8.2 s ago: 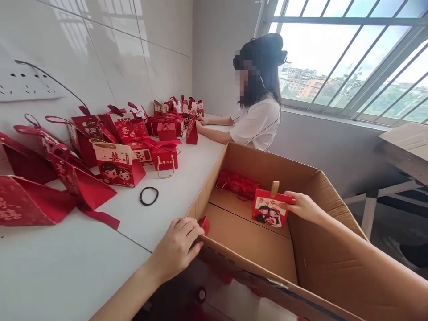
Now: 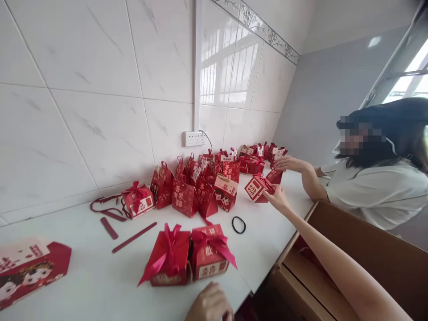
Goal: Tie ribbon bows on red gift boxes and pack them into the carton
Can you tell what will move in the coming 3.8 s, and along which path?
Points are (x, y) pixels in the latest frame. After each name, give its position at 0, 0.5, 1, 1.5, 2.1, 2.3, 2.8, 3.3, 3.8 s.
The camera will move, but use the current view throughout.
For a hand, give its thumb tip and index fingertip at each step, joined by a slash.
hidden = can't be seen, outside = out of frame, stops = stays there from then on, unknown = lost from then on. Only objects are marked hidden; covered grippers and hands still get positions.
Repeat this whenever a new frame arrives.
red gift box with gold rope handles: (170, 257) (170, 257) (175, 262) (193, 262) (195, 269) (196, 265) (199, 265) stops
red gift box with bow and cream label: (211, 252) (211, 252) (215, 253) (260, 236) (257, 235) stops
red gift box with dark red rope handles: (259, 188) (266, 212) (271, 210) stops
left hand: (233, 313)/(235, 318) (154, 270)/(142, 238) (170, 284)/(160, 230) (196, 292)/(170, 250) (188, 244)/(175, 259) (186, 258)/(175, 266) (174, 260)/(162, 266) (153, 258)/(139, 266) (143, 257)/(129, 263)
right hand: (263, 190)/(270, 185) (265, 219)/(274, 206) (225, 262)/(216, 225) (248, 243)/(256, 219) (212, 253)/(220, 278) (213, 254)/(219, 274) (229, 255)/(233, 270) (248, 257)/(253, 268) (265, 253)/(265, 255)

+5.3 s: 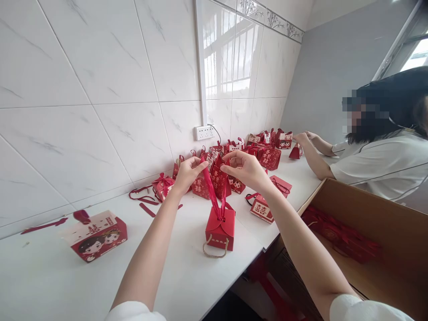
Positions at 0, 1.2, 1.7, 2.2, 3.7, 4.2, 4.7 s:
red gift box with gold rope handles: (221, 227) (221, 227) (222, 227) (238, 230) (243, 231) stops
left hand: (209, 161)/(205, 166) (215, 217)/(205, 224) (212, 217)/(202, 226) (229, 223)/(218, 234) (237, 213)/(238, 219) (239, 210)/(236, 211) (238, 221)/(241, 225)
right hand: (221, 167)/(222, 162) (230, 221)/(239, 235) (238, 222)/(245, 236) (240, 214)/(238, 222) (240, 218)/(236, 220) (241, 217)/(236, 222) (242, 216)/(242, 213)

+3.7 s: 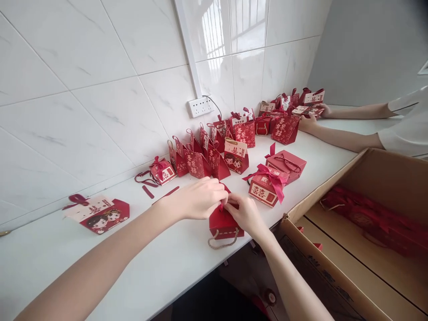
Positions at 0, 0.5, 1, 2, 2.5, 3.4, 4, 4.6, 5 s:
left hand: (218, 200)/(220, 206) (224, 196)/(222, 197) (223, 208)/(226, 212) (228, 201)/(230, 214) (227, 201)/(230, 214) (219, 209)/(217, 216) (215, 208)/(216, 218) (213, 207)/(210, 219) (213, 208)/(208, 218)
right hand: (226, 204)/(221, 207) (226, 204)/(220, 209) (228, 203)/(229, 199) (234, 209)/(235, 209) (235, 205)/(233, 208) (236, 218)/(239, 213) (240, 207)/(243, 217) (243, 204)/(244, 214) (245, 204)/(240, 207)

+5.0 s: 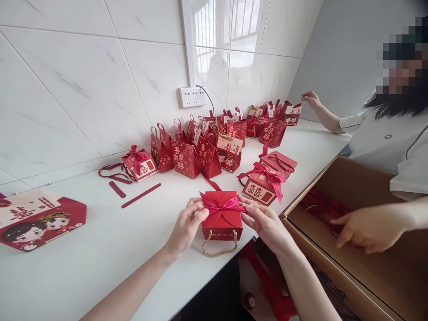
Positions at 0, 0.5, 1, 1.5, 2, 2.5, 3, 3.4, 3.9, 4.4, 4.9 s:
red gift box with gold rope handles: (222, 216) (223, 216) (224, 215) (223, 217) (224, 218) (228, 220) (227, 219) (226, 221) (223, 220) (222, 224) (221, 229)
left hand: (206, 208)/(199, 221) (208, 206)/(198, 219) (209, 200)/(199, 213) (208, 203)/(198, 217) (209, 204)/(201, 218) (213, 208)/(203, 219) (211, 203)/(201, 217) (210, 203)/(206, 217) (192, 213)/(187, 210) (173, 197)/(174, 190) (203, 228)/(197, 209)
right hand: (246, 202)/(238, 207) (246, 203)/(240, 210) (244, 202)/(243, 215) (240, 203)/(244, 203) (222, 206)/(222, 209) (243, 203)/(242, 200) (249, 208)/(251, 227) (250, 209)/(254, 227) (256, 224)/(251, 214) unknown

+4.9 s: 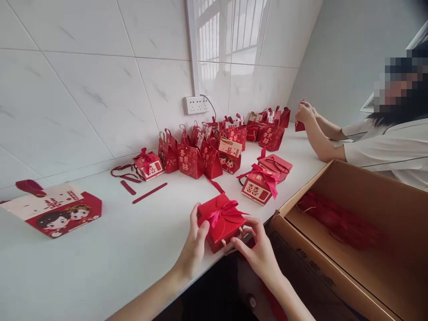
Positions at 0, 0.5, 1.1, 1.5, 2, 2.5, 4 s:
left hand: (205, 219)/(199, 205) (226, 208)/(219, 186) (227, 210)/(220, 195) (217, 197)/(215, 192) (212, 203)/(206, 208) (215, 212)/(202, 221) (205, 202)/(202, 208)
right hand: (234, 235)/(238, 221) (243, 217)/(247, 242) (240, 234)/(252, 249) (227, 272)/(232, 298) (246, 203)/(250, 216) (237, 205)/(247, 220) (237, 255)/(251, 201)

